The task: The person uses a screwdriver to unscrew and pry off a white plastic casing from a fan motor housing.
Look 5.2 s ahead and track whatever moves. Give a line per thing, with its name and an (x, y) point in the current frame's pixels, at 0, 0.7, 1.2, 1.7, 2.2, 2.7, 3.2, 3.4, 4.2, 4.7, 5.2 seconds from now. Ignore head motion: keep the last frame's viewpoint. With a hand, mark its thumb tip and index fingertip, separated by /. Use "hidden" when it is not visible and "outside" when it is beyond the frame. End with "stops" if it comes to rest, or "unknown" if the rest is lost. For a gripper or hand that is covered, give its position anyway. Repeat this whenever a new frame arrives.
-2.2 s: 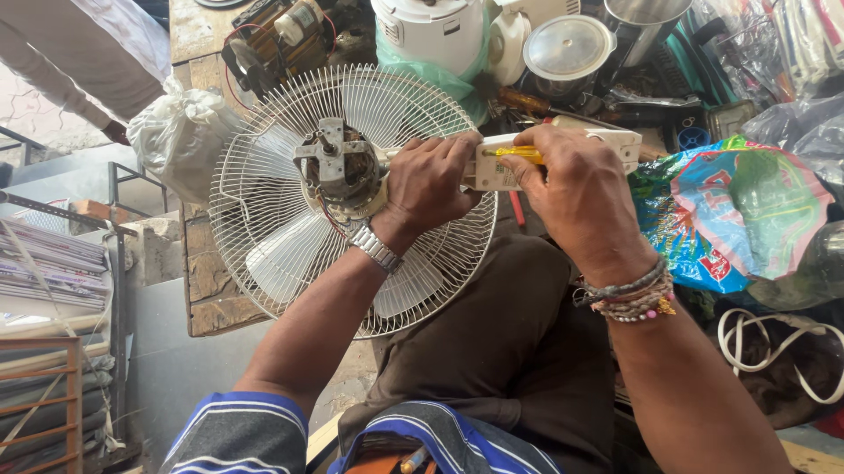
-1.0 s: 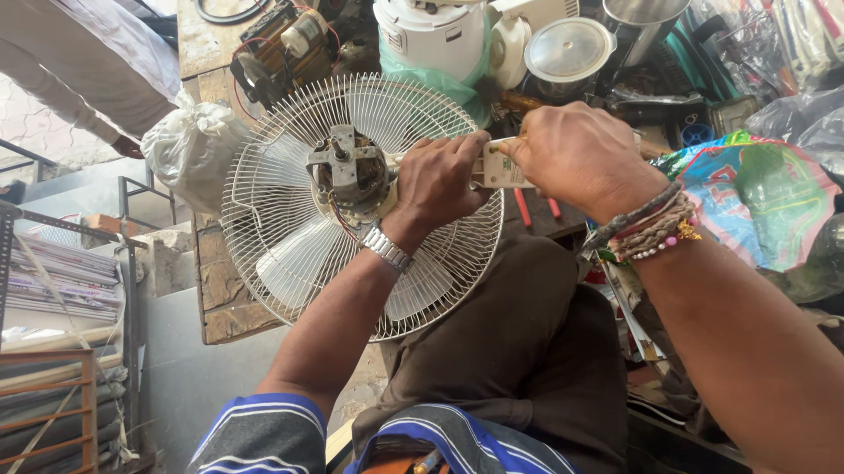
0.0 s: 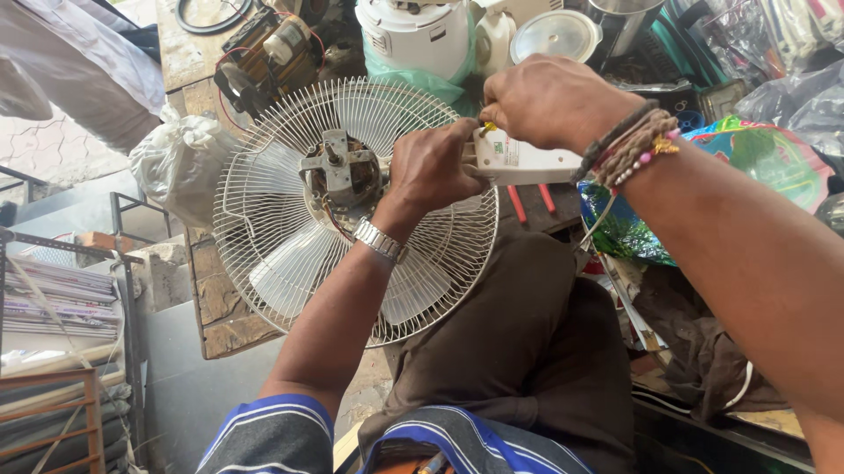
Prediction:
yellow-handled screwdriver: (489, 126) (494, 120) (494, 118) (492, 116) (494, 114) (494, 115) (489, 113) (486, 121) (496, 110) (504, 85) (596, 33)
right hand: (483, 115)/(503, 108) (497, 129)/(489, 117) (483, 98)/(514, 97) (479, 97)/(512, 90) (488, 88)/(506, 68) (481, 89)/(504, 70) (480, 94)/(483, 67) (472, 104)/(477, 66) (493, 101)/(488, 93) (500, 91)/(507, 68) (561, 50)/(562, 61)

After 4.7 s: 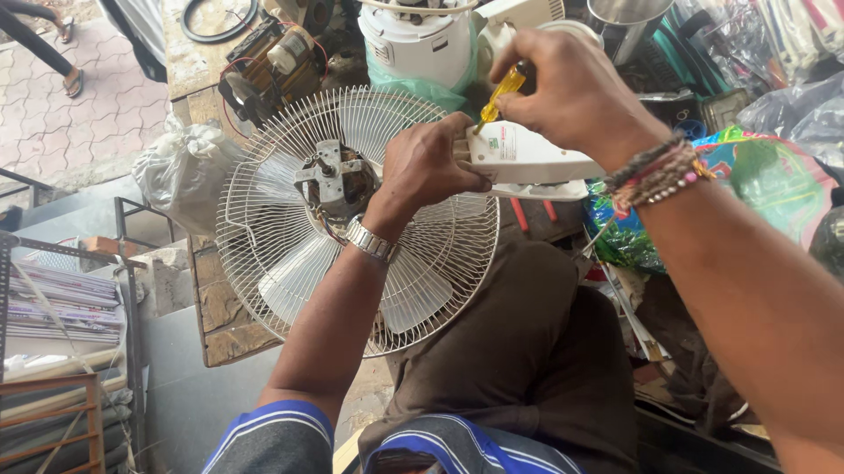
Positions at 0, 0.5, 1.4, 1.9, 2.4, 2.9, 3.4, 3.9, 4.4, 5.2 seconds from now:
yellow-handled screwdriver: (501, 95) (592, 44) (536, 210) (499, 261) (515, 261) (517, 262) (518, 260) (542, 255) (489, 293) (503, 277)
white plastic switch cover panel: (541, 191) (541, 191) (517, 200) stops
left hand: (487, 187)/(472, 128) (489, 189)/(471, 126) (488, 177)/(468, 124) (516, 135)/(483, 131) (511, 137)/(489, 143) stops
right hand: (497, 101)/(504, 77) (557, 61)/(558, 71) (535, 213)/(537, 199) (493, 262)/(499, 256) (508, 257)/(513, 249) (508, 257)/(516, 251) (508, 257)/(516, 251) (505, 268)/(510, 257) (470, 309)/(507, 319) (477, 288)/(500, 306)

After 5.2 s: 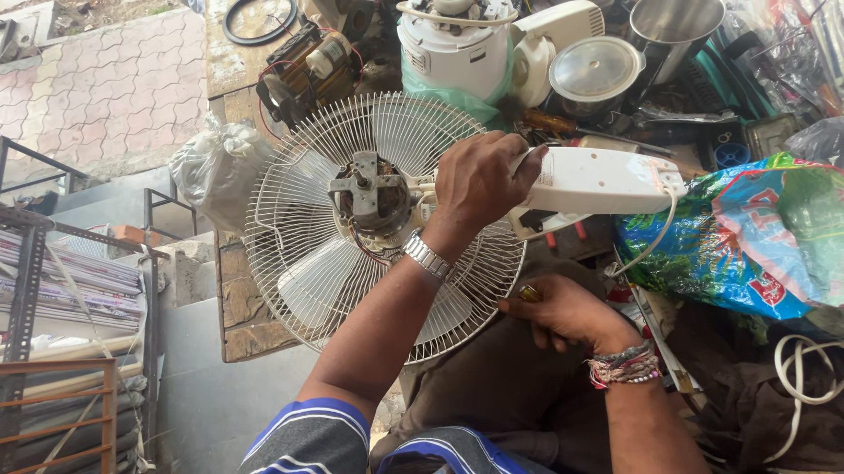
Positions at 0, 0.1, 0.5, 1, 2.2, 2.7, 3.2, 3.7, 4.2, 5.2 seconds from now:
yellow-handled screwdriver: (527, 294) (528, 294) (527, 293) (527, 294) hidden hidden hidden (587, 311) (575, 263) (584, 245)
white electric fan with wire grille: (407, 209) (408, 210) (405, 209) (405, 208) (401, 208) (401, 211) (400, 210) (399, 208) (402, 215) (393, 221)
left hand: (543, 152)/(519, 157) (543, 152)/(519, 157) (540, 152)/(518, 158) (541, 153)/(519, 158) (537, 151)/(514, 159) (538, 151)/(514, 160) (537, 151)/(514, 160) (538, 151)/(513, 158) (544, 198)/(533, 145) (538, 200)/(529, 165)
right hand: (499, 303)/(522, 323) (499, 303)/(522, 323) (499, 303)/(518, 322) (498, 307)/(512, 322) (518, 348)/(523, 341) (523, 341)/(530, 337) (530, 352)/(537, 346) (554, 327)/(552, 328) (570, 218)/(569, 230) (576, 238)/(580, 244)

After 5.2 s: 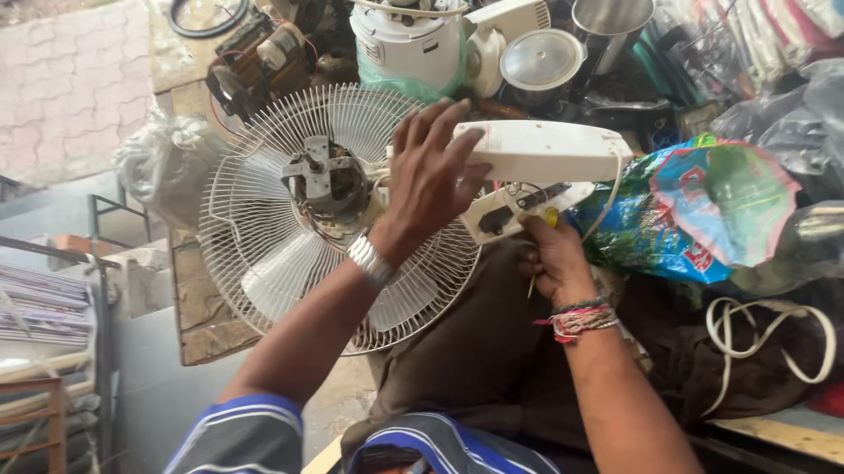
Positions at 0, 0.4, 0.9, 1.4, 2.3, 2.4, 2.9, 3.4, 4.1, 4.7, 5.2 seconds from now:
yellow-handled screwdriver: (547, 224) (565, 227) (565, 226) (565, 225) (587, 205) (585, 203) (561, 204) (559, 203) (541, 207) stops
white electric fan with wire grille: (364, 200) (385, 199) (379, 200) stops
white plastic switch cover panel: (524, 208) (550, 211) (535, 213) (535, 210) (529, 209) (530, 208) (529, 209) (527, 207) stops
left hand: (500, 178)/(491, 144) (510, 231)/(499, 184) (480, 181)/(483, 150) (511, 247)/(497, 192) (508, 248)/(497, 210) (507, 246)/(497, 211) (505, 247)/(498, 211) (505, 248)/(500, 211) (502, 249)/(495, 217) stops
right hand: (540, 218)/(544, 223) (537, 222)/(542, 226) (538, 223)/(546, 224) (543, 220)/(547, 221) (581, 200)/(612, 186) (574, 199)/(615, 166) (551, 198)/(571, 176) (548, 197)/(571, 174) (546, 184)/(533, 179) (563, 163)/(544, 168) (561, 165)/(541, 170)

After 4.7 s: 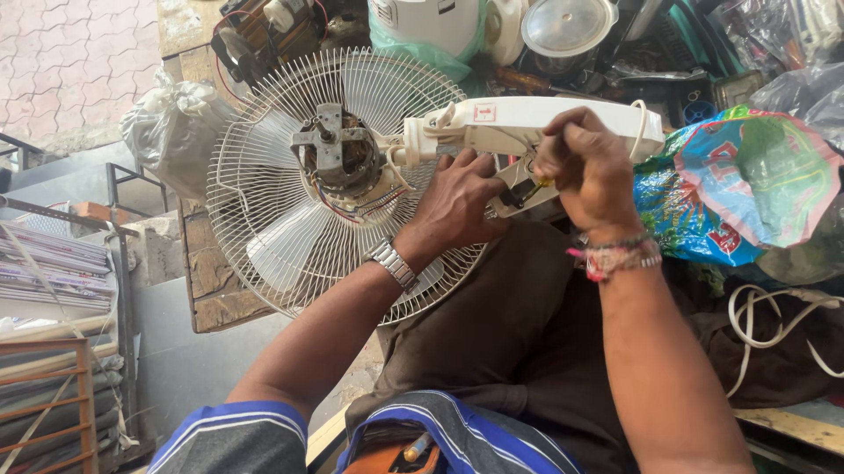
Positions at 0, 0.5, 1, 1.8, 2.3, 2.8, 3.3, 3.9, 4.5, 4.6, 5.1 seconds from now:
yellow-handled screwdriver: (543, 180) (547, 178) (568, 177) (581, 176) (588, 176) (583, 176) (573, 177) (565, 171) (568, 169) (567, 169) (541, 181)
left hand: (505, 225)/(500, 196) (506, 225)/(500, 195) (509, 221)/(507, 185) (505, 217)/(499, 184) (509, 224)/(508, 179) (514, 223)/(504, 189) stops
right hand: (576, 131)/(554, 136) (573, 133)/(551, 139) (612, 117)/(591, 122) (505, 192)/(538, 168) (578, 190)/(575, 156) (572, 166)/(595, 148) (560, 166)/(582, 149) (541, 159)/(583, 140) (538, 156)/(592, 147) (535, 157)/(590, 145) (566, 137)/(546, 144)

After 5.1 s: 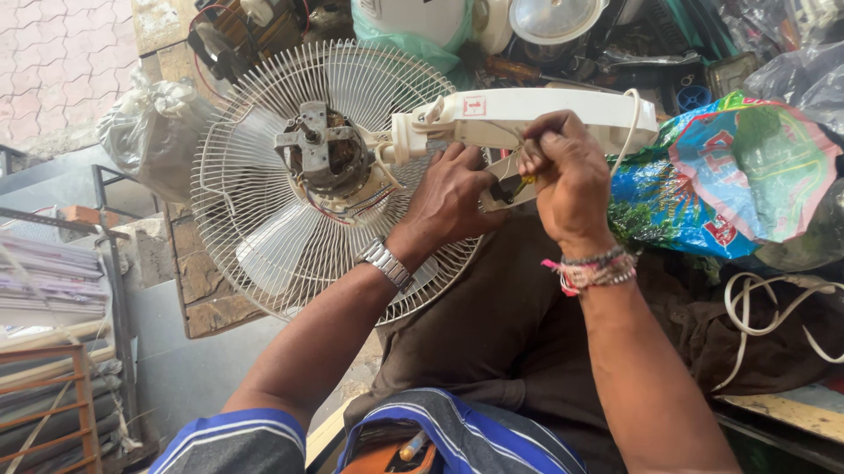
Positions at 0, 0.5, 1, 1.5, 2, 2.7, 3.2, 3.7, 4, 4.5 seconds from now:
yellow-handled screwdriver: (531, 175) (537, 169) (535, 172) (536, 173) (529, 172) (535, 170) (543, 161) (539, 168) (576, 172) (551, 178)
right hand: (555, 130)/(535, 137) (565, 121)/(546, 120) (551, 125)/(535, 123) (541, 156)/(552, 150) (530, 168)/(528, 165) (537, 157)/(555, 156) (527, 161)/(528, 150) (539, 165)/(549, 143) (553, 179)/(569, 162) (535, 174)/(554, 178)

